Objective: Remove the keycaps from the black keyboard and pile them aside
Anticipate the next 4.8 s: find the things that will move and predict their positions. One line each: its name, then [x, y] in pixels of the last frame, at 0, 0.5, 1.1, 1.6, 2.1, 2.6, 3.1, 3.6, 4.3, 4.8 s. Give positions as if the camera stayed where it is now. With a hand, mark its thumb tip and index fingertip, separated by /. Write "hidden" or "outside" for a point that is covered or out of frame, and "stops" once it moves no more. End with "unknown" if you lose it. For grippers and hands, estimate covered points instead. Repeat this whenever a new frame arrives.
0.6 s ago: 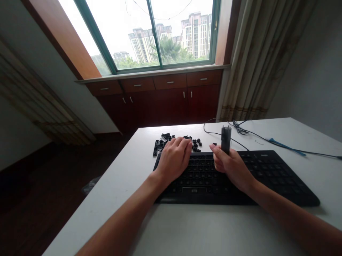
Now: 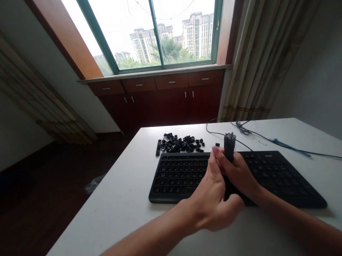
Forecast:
black keycap puller tool: [229, 149] [235, 149] [250, 138] [240, 140] [241, 136] [235, 137] [231, 142] [240, 142] [229, 158] [246, 155]
left hand: [245, 197]/[219, 146] [250, 182]/[226, 147] [225, 178]/[224, 165] [225, 176]/[226, 169] [228, 177]/[232, 176] [186, 145]/[190, 145] [213, 167]/[218, 160] [231, 189]/[230, 163] [268, 210]/[225, 153] [268, 218]/[227, 153]
right hand: [212, 150]/[219, 165] [217, 148]/[225, 163] [232, 134]/[239, 151] [222, 139]/[230, 155] [235, 131]/[228, 146] [224, 137]/[227, 150] [218, 141]/[230, 158] [225, 142]/[234, 159] [216, 155]/[226, 171] [230, 152]/[240, 174]

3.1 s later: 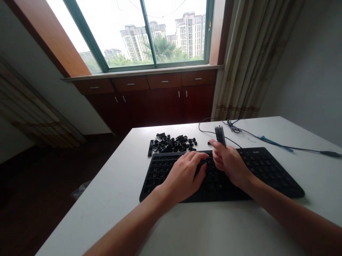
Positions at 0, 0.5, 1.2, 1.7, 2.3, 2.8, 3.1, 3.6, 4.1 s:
black keycap puller tool: [221, 141] [229, 140] [219, 156] [235, 152] [247, 142] [232, 144] [234, 143] [227, 145] [227, 150]
left hand: [205, 166]/[209, 158] [222, 185]/[220, 161] [255, 203]/[216, 151] [256, 211]/[217, 151] [219, 178]/[223, 171] [191, 151]/[194, 150] [200, 156]/[203, 154] [205, 158]/[209, 150] [254, 193]/[220, 150]
right hand: [209, 140]/[221, 156] [215, 141]/[225, 157] [206, 154]/[217, 169] [219, 150]/[229, 171] [228, 138]/[239, 158] [220, 142]/[225, 160] [222, 139]/[225, 158] [213, 143]/[216, 155] [211, 149]/[219, 168]

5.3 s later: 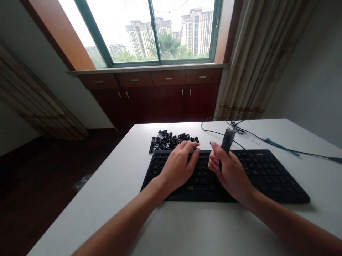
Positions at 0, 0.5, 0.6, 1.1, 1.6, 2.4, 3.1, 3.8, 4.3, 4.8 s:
black keycap puller tool: [227, 144] [215, 146] [223, 147] [233, 149] [241, 142] [231, 143] [221, 141] [213, 146] [214, 157] [233, 157]
left hand: [201, 150]/[202, 146] [214, 161]/[213, 148] [222, 167]/[218, 152] [223, 165]/[220, 153] [219, 165]/[218, 157] [217, 191]/[214, 177] [216, 194]/[209, 176] [216, 193]/[210, 176] [229, 205]/[207, 155] [236, 184]/[221, 155]
right hand: [211, 143]/[216, 158] [201, 151]/[210, 163] [205, 152]/[214, 165] [215, 153]/[220, 169] [219, 144]/[228, 159] [212, 146]/[223, 161] [207, 145]/[217, 158] [202, 147]/[200, 150] [195, 154]/[204, 172] [209, 152]/[219, 172]

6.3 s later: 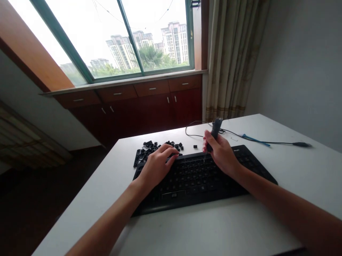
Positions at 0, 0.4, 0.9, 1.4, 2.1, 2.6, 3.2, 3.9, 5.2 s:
black keycap puller tool: [215, 132] [216, 138] [209, 141] [218, 143] [215, 149] [227, 155] [224, 156] [227, 164] [228, 151]
left hand: [176, 154]/[179, 153] [200, 180]/[204, 173] [211, 191]/[216, 188] [210, 190]/[215, 192] [210, 192]/[212, 186] [231, 197]/[208, 159] [249, 209]/[209, 155] [230, 187]/[218, 162] [181, 155]/[182, 154]
right hand: [206, 132]/[204, 138] [203, 137]/[212, 151] [197, 144]/[212, 155] [203, 146]/[217, 161] [201, 149]/[212, 166] [212, 152]/[220, 174] [209, 154]/[216, 174] [203, 164]/[214, 179] [209, 150]/[216, 167]

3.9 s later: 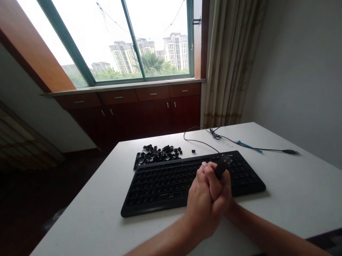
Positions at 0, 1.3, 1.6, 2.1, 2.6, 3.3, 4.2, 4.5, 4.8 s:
black keycap puller tool: [221, 167] [223, 155] [213, 157] [204, 161] [200, 164] [226, 161] [207, 159] [203, 158] [197, 160]
left hand: [224, 188]/[214, 165] [180, 159]/[180, 157] [187, 162]/[190, 157] [197, 182]/[195, 161] [209, 200]/[199, 167] [205, 209]/[199, 182] [179, 165]/[183, 159] [183, 186]/[191, 180] [183, 195]/[192, 174]
right hand: [200, 166]/[210, 181] [206, 154]/[212, 170] [197, 160]/[205, 172] [189, 163]/[194, 176] [187, 166]/[192, 181] [209, 156]/[213, 176] [195, 156]/[199, 172] [190, 158]/[195, 174] [184, 161]/[188, 176]

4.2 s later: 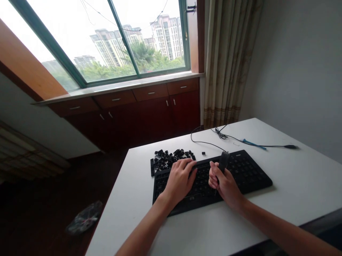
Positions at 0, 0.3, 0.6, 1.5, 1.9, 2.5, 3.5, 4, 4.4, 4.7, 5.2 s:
black keycap puller tool: [222, 164] [218, 163] [212, 165] [211, 171] [217, 167] [224, 154] [281, 166] [269, 168] [260, 170] [254, 171] [223, 133]
black keyboard: [210, 180] [210, 180] [210, 180] [210, 180] [210, 180] [210, 180] [210, 184] [213, 184] [195, 191] [196, 180] [194, 181]
left hand: [195, 170]/[198, 163] [203, 188]/[209, 182] [204, 197]/[209, 177] [223, 210]/[206, 173] [226, 211]/[206, 172] [210, 194]/[211, 191] [163, 205]/[154, 189] [160, 206]/[145, 196] [142, 204]/[127, 201] [150, 202]/[139, 192] [208, 175]/[203, 162]
right hand: [211, 162]/[216, 175] [207, 164]/[212, 177] [201, 167]/[205, 179] [199, 171]/[206, 184] [205, 166]/[210, 182] [211, 154]/[217, 169] [266, 168]/[267, 162] unknown

